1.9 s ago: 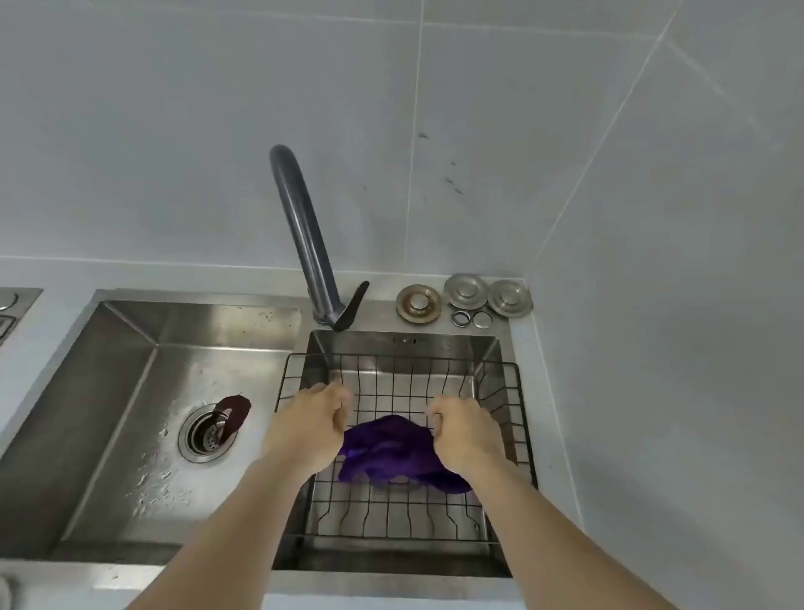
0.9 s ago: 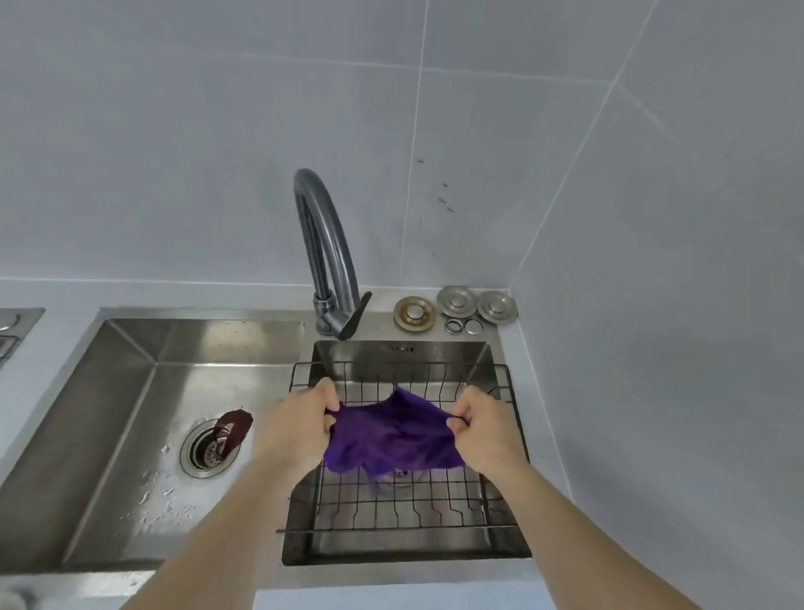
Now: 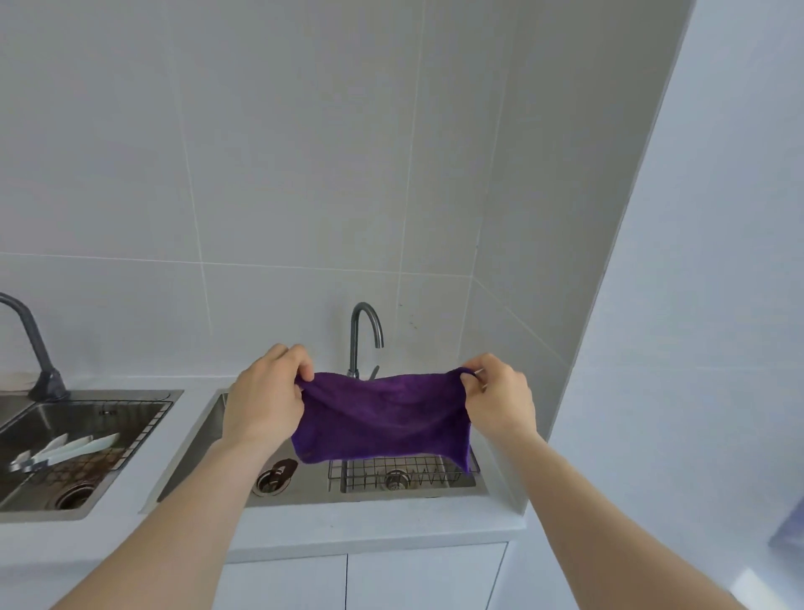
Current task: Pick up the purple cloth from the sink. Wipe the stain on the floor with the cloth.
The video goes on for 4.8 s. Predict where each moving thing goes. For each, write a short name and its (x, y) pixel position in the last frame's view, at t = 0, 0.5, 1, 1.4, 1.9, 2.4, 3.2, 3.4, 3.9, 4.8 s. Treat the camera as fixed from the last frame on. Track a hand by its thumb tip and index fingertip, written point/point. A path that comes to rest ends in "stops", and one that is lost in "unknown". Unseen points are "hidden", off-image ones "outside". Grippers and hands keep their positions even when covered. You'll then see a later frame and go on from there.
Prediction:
purple cloth: (383, 418) (471, 515) outside outside outside outside outside outside outside outside
left hand: (284, 386)/(307, 378) (350, 460)/(368, 457) outside outside outside outside outside outside outside outside
right hand: (470, 374)/(462, 372) (554, 439)/(549, 444) outside outside outside outside outside outside outside outside

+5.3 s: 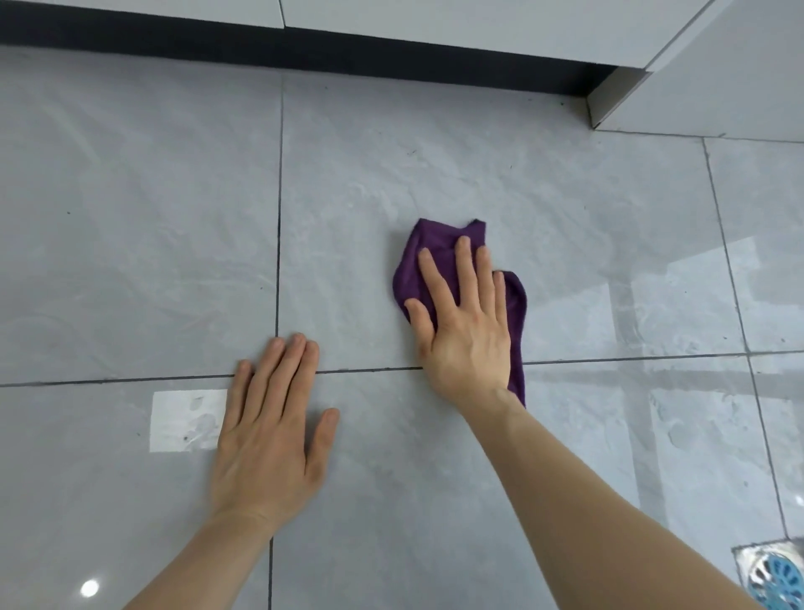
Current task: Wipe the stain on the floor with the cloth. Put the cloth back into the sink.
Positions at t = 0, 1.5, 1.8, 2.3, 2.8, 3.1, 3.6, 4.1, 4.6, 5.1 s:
purple cloth: (459, 299) (476, 448) (511, 390) (494, 273) (452, 433) (460, 488) (460, 502) (441, 518) (456, 544) hidden
left hand: (325, 406)/(304, 344) (327, 411)/(303, 347) (325, 397)/(298, 336) (338, 415)/(310, 350) (331, 409)/(304, 344) (332, 408)/(306, 344) (447, 571)/(471, 444) (371, 588)/(415, 538) (434, 564)/(463, 516) unknown
right hand: (419, 297)/(433, 254) (388, 448)/(451, 385) (467, 378)/(496, 328) (437, 264)/(459, 221) (379, 447)/(400, 388) (373, 513)/(400, 435) (431, 549)/(462, 439) (458, 565)/(444, 532) (473, 551)/(477, 514) unknown

